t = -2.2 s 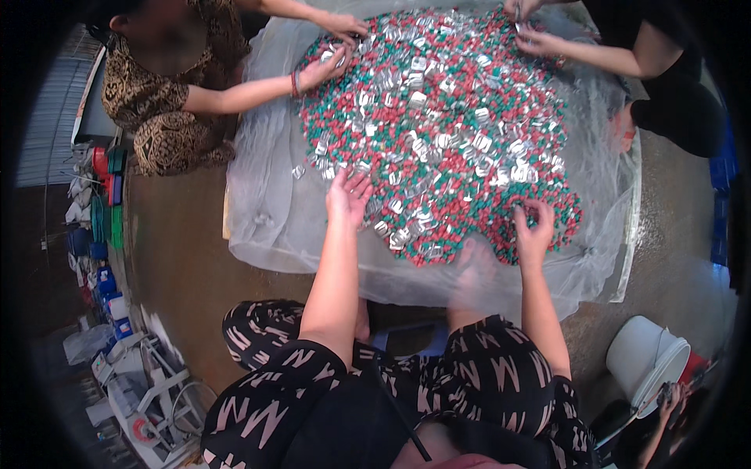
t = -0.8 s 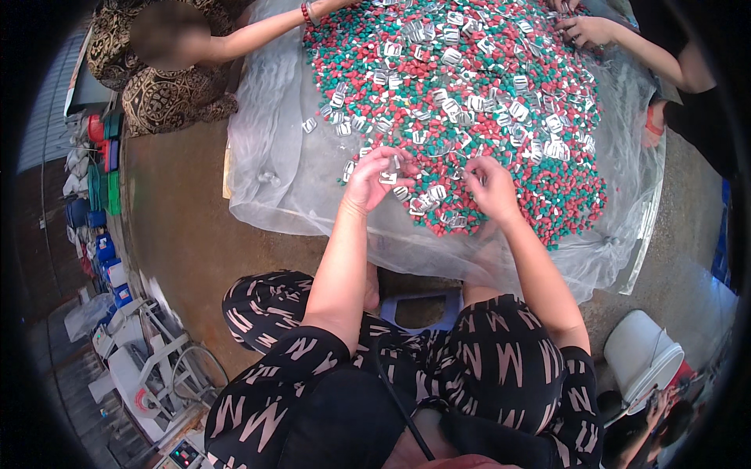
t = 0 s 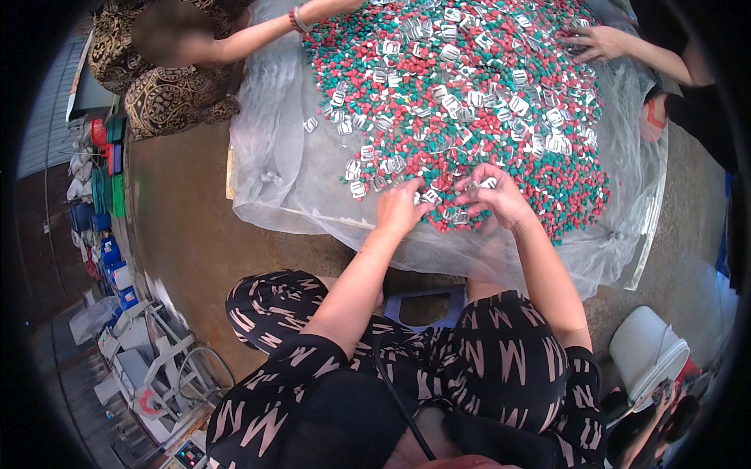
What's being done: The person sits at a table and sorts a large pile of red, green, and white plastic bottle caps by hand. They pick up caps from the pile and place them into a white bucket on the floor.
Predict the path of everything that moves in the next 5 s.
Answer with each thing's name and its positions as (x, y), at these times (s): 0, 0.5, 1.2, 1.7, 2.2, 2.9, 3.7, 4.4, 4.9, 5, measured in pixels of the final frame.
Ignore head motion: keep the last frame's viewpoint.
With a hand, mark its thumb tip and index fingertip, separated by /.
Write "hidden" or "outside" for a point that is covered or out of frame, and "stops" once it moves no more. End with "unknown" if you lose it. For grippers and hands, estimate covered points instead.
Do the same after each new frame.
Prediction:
bunch of silver metal buckles: (418, 197) (394, 188) (373, 176) (390, 158) (471, 168) outside hidden hidden hidden hidden
bunch of silver metal buckles: (485, 184) (486, 192) (488, 204) (484, 210) (474, 170) outside hidden hidden hidden hidden
bunch of silver metal buckles: hidden hidden hidden hidden hidden hidden hidden (399, 153) (382, 164) (374, 153)
bunch of silver metal buckles: hidden hidden hidden hidden hidden hidden hidden (524, 180) (537, 148) (534, 150)
left hand: (431, 204)/(421, 189) (408, 196)/(405, 187) (375, 170)/(369, 164) (393, 165)/(391, 149) (457, 148)/(466, 134) outside (413, 151)/(393, 139) (402, 162)/(394, 143) (387, 172)/(381, 166) (374, 165)/(366, 160)
right hand: (473, 191)/(474, 184) (468, 221)/(466, 210) (497, 197)/(485, 191) (477, 191)/(472, 189) (488, 160)/(480, 132) (572, 175)/(570, 163) (532, 177)/(546, 168) (518, 182)/(524, 170) (530, 153)/(538, 145) (526, 155)/(536, 147)

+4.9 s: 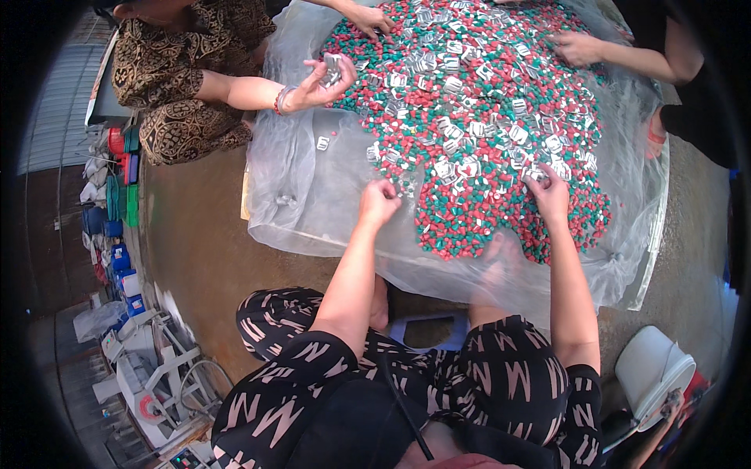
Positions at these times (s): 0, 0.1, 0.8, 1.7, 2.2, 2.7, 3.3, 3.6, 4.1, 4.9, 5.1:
bunch of silver metal buckles: (388, 192) (381, 182) (376, 150) (384, 166) (389, 176) (392, 197) (412, 212) (439, 172) (410, 178) (445, 207) (453, 210)
bunch of silver metal buckles: (536, 175) (533, 176) hidden (476, 162) hidden hidden hidden (523, 199) (530, 189) (539, 177) (540, 174)
left hand: (393, 200)/(387, 195) (381, 193)/(373, 188) (387, 157)/(369, 150) (395, 160)/(387, 161) (405, 179)/(397, 173) (396, 191)/(396, 185) (426, 215)/(420, 212) (449, 186)/(433, 165) (409, 167)/(415, 164) (440, 180)/(455, 188) (452, 184)/(465, 193)
right hand: (529, 180)/(537, 171) (526, 182)/(535, 173) (516, 178)/(519, 175) (480, 167)/(473, 157) (479, 175)/(482, 172) (450, 219)/(451, 214) (457, 206)/(463, 201) (525, 183)/(523, 181) (549, 187)/(552, 188) (530, 183)/(542, 171) (531, 182)/(543, 166)

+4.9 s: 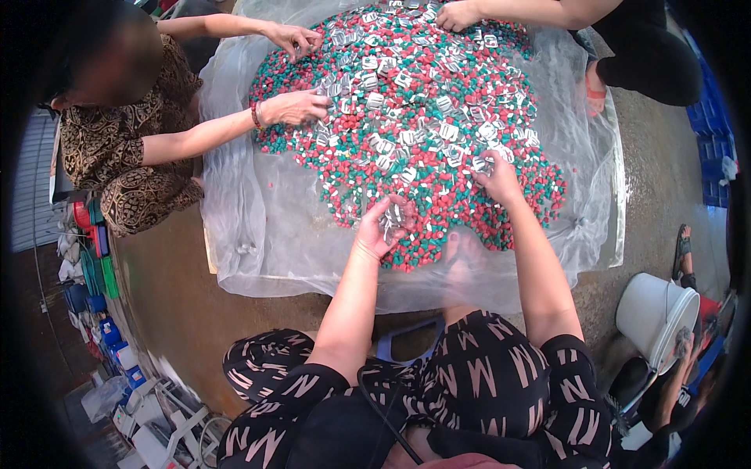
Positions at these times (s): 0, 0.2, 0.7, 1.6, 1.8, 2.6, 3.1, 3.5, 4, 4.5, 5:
bunch of silver metal buckles: (393, 220) (402, 222) (433, 192) (429, 201) (429, 205) hidden hidden hidden hidden hidden hidden
bunch of silver metal buckles: (483, 166) (484, 164) (435, 192) (429, 201) (429, 205) hidden hidden hidden hidden hidden hidden
bunch of silver metal buckles: hidden hidden hidden hidden hidden hidden hidden hidden (372, 195) (358, 184) (377, 188)
left hand: (383, 196)/(399, 200) (396, 197)/(410, 203) (418, 179)/(438, 172) (424, 182)/(442, 169) (416, 184)/(431, 177) (319, 58)/(350, 56) (427, 211)/(430, 192) (360, 207)/(354, 189) (377, 203)/(373, 190) (364, 192)/(351, 186) (386, 188)/(376, 184)
right hand: (476, 174)/(485, 160) (477, 174)/(486, 155) (439, 200)/(445, 192) (430, 197)/(442, 161) (473, 177)/(486, 155) (528, 177)/(533, 169) (469, 205)/(467, 186) (493, 206)/(495, 192) (503, 186)/(509, 175) (497, 200)/(507, 185) (494, 178)/(500, 175)

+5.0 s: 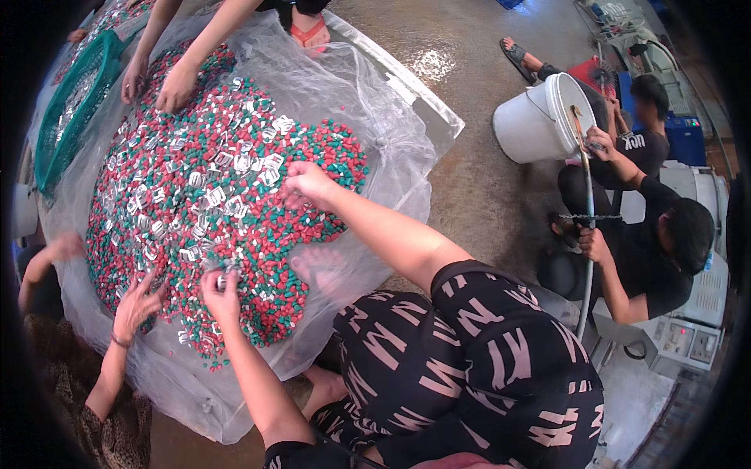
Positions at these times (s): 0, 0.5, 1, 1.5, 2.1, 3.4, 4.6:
bunch of silver metal buckles: (222, 281) (216, 300) (223, 282) (194, 356) (213, 319) (192, 276) (240, 251)
bunch of silver metal buckles: hidden hidden hidden (260, 202) (270, 170) (271, 177) (287, 213)
left hand: (227, 275)/(219, 279) (215, 299)/(211, 303) (230, 282)/(216, 280) (181, 352)/(181, 347) (212, 321)/(202, 320) (184, 270)/(179, 263) (253, 251)/(233, 247)
right hand: (283, 187)/(286, 179) (288, 184)/(290, 185) (235, 246)/(227, 235) (253, 194)/(249, 198) (258, 183)/(262, 174) (268, 193)/(268, 184) (285, 223)/(280, 211)

